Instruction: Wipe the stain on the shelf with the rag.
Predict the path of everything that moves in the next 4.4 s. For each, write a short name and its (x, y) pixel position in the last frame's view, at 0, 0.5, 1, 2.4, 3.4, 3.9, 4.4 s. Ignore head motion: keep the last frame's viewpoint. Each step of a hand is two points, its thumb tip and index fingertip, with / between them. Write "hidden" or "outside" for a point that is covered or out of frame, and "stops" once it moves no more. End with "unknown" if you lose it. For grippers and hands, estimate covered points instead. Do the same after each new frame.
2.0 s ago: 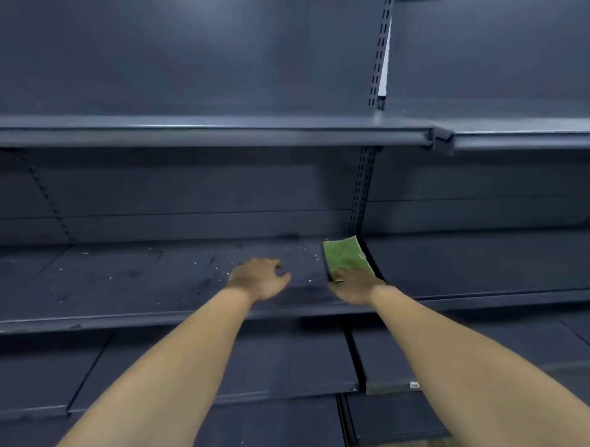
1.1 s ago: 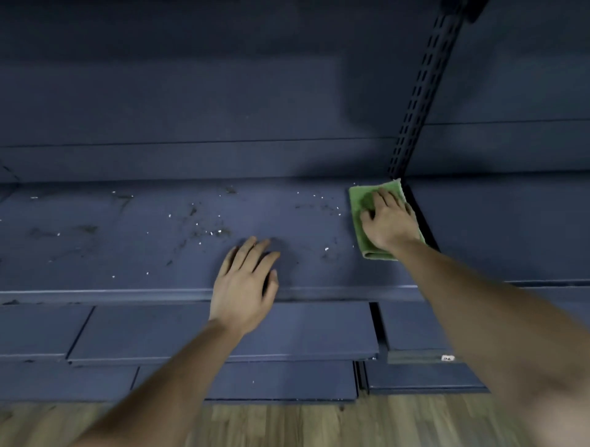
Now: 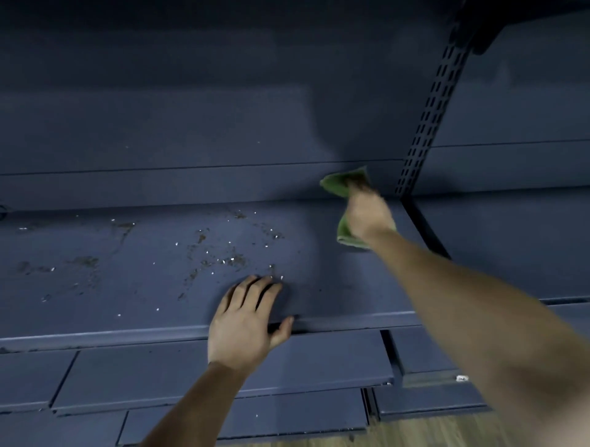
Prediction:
green rag: (355, 206) (322, 221) (366, 247) (248, 264) (274, 216) (165, 242) (152, 244)
left hand: (284, 314)/(273, 287) (284, 315)/(272, 287) (285, 314)/(272, 290) (114, 314)/(121, 299) (115, 313)/(120, 297) (115, 316)/(119, 301) (116, 316)/(118, 302)
right hand: (355, 210)/(345, 184) (308, 218)/(304, 204) (362, 236)/(357, 217) (233, 257)/(241, 241) (260, 213)/(268, 201) (161, 234)/(155, 227) (148, 244)/(144, 237)

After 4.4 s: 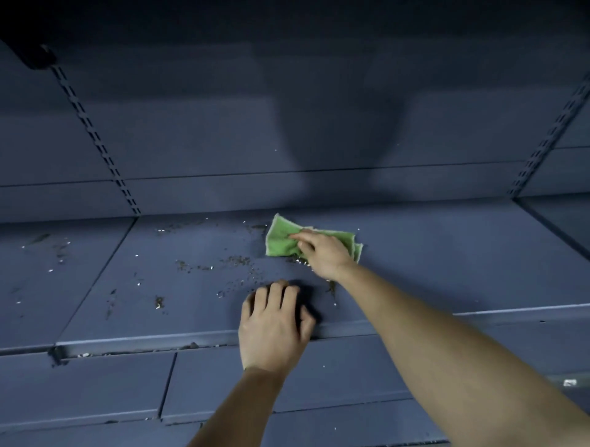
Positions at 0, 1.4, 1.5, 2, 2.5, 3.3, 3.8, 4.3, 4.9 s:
green rag: (311, 241) (332, 271) (302, 272) (282, 277) (245, 265) (283, 225) (217, 232) (189, 249) (250, 276)
left hand: (297, 311)/(290, 298) (154, 315)/(161, 304) (152, 315)/(158, 303) (153, 316)/(158, 305) (155, 316)/(160, 306) (154, 311)/(159, 294) (158, 310)/(161, 294) (161, 310)/(161, 295) (155, 310)/(158, 302)
right hand: (300, 242)/(289, 237) (312, 259)/(323, 239) (282, 259)/(293, 240) (272, 268)/(272, 249) (247, 261)/(239, 235) (263, 221)/(269, 216) (207, 221)/(203, 215) (178, 246)/(167, 244) (230, 267)/(234, 249)

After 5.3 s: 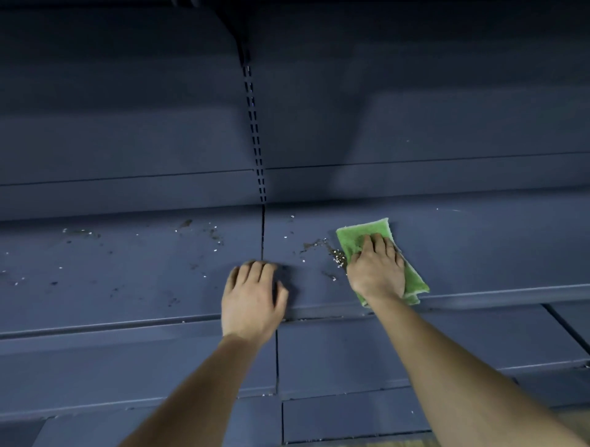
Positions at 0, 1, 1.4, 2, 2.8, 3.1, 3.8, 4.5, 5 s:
green rag: (378, 261) (303, 258) (325, 220) (296, 250) (311, 260) (278, 263) (210, 256) (207, 250) (178, 236)
left hand: (274, 285)/(268, 278) (256, 290)/(253, 281) (256, 293)/(254, 280) (256, 293)/(252, 280) (139, 301)/(150, 285) (118, 297)/(131, 284) (118, 304)/(127, 294) (79, 305)/(92, 291) (32, 314)/(47, 295)
right hand: (358, 253)/(369, 234) (300, 251)/(292, 238) (320, 214)/(313, 207) (280, 234)/(273, 232) (296, 247)/(301, 232) (267, 249)/(275, 235) (205, 243)/(206, 229) (203, 238)/(203, 224) (161, 229)/(162, 221)

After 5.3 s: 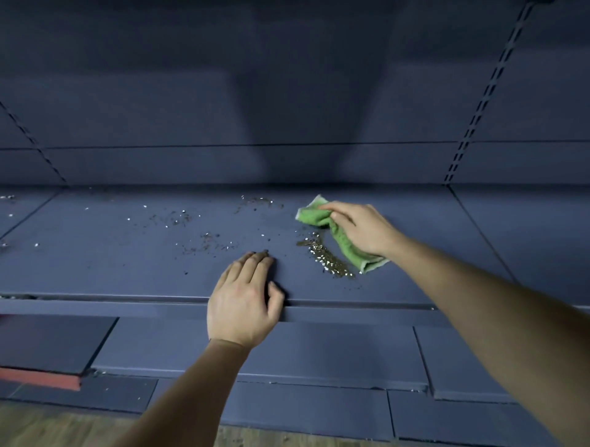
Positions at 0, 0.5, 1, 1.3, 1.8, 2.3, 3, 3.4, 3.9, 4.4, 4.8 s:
green rag: (343, 232) (350, 232) (434, 261) (384, 256) (375, 255) (330, 248) (260, 246) (198, 249) (302, 212) (202, 222) (226, 205)
left hand: (270, 283)/(266, 265) (270, 283)/(266, 265) (268, 285)/(264, 270) (268, 284)/(264, 269) (246, 278)/(249, 260) (165, 279)/(175, 268) (138, 278)/(151, 267) (118, 269)/(128, 265) stops
right hand: (334, 214)/(320, 207) (336, 216)/(324, 210) (421, 244)/(418, 228) (365, 244)/(374, 224) (361, 241)/(369, 227) (313, 234)/(326, 220) (253, 235)/(256, 218) (191, 239)/(194, 217) (287, 201)/(298, 199) (191, 212)/(187, 205) (212, 197)/(212, 192)

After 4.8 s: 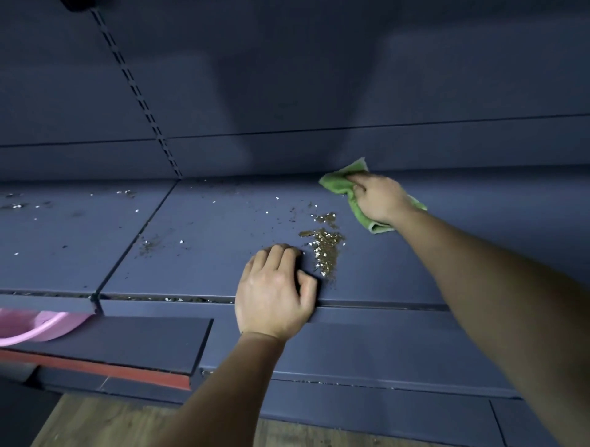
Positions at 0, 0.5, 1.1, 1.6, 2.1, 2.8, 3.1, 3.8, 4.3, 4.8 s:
green rag: (368, 194) (359, 218) (373, 248) (332, 251) (308, 245) (257, 237) (216, 237) (282, 200) (216, 211) (199, 210)
left hand: (296, 272)/(292, 265) (296, 272)/(290, 273) (278, 271)/(277, 264) (166, 275)/(177, 261) (140, 279)/(148, 267) (141, 279)/(145, 270) (143, 280)/(146, 275) (137, 277)/(149, 266) (137, 277)/(148, 267) (137, 277)/(144, 268)
right hand: (355, 186)/(346, 181) (361, 200)/(349, 189) (352, 234)/(364, 211) (313, 237)/(321, 215) (290, 233)/(305, 214) (247, 238)/(257, 215) (211, 230)/(215, 209) (264, 191)/(272, 185) (211, 195)/(202, 186) (191, 202)/(180, 200)

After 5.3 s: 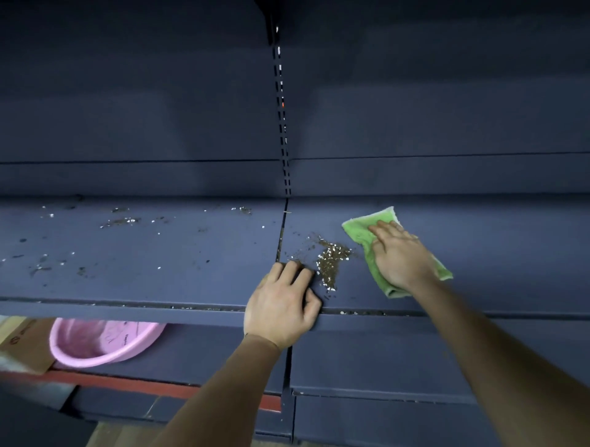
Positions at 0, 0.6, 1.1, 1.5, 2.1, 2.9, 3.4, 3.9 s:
green rag: (392, 251) (367, 283) (312, 252) (311, 247) (249, 248) (199, 246) (181, 250) (281, 212)
left hand: (306, 291)/(304, 283) (235, 294)/(244, 281) (231, 291)/(238, 278) (206, 287)/(214, 275) (149, 286)/(163, 278) (119, 285)/(129, 278) stops
right hand: (378, 239)/(371, 223) (354, 267)/(371, 251) (293, 245)/(325, 226) (295, 232)/(319, 215) (235, 242)/(245, 223) (189, 243)/(199, 224) (172, 243)/(183, 227) (274, 210)/(277, 198)

